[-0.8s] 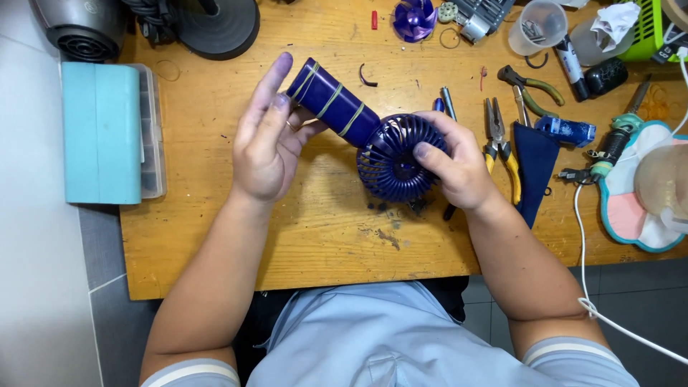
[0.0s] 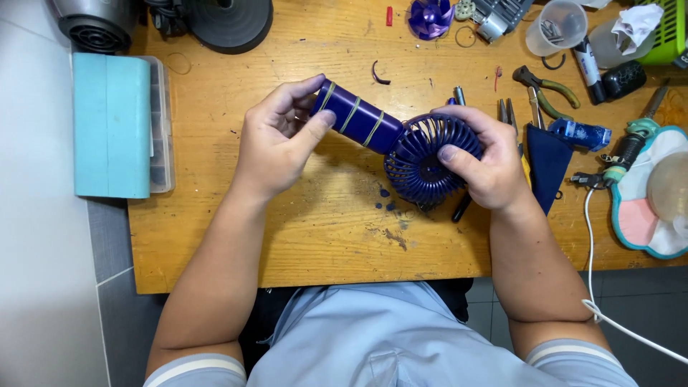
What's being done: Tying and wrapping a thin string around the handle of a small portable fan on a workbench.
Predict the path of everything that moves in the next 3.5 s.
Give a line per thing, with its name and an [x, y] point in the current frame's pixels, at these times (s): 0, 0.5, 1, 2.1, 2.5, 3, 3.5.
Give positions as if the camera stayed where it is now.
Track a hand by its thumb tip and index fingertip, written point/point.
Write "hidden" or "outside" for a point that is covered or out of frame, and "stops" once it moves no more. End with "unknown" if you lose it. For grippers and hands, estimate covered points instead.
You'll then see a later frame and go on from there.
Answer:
dark purple portable fan: [405, 144] [414, 134] [416, 136] [445, 112] [508, 42] hidden hidden
left hand: [328, 113]/[321, 72] [318, 107]/[320, 80] [323, 108]/[309, 74] [396, 188]/[404, 155] [359, 154]/[368, 143] [399, 189]/[407, 184] [395, 181]/[399, 177]
right hand: [436, 150]/[431, 112] [445, 139]/[444, 103] [443, 144]/[447, 107] [476, 104]/[514, 36] [567, 37]/[618, 0] unknown

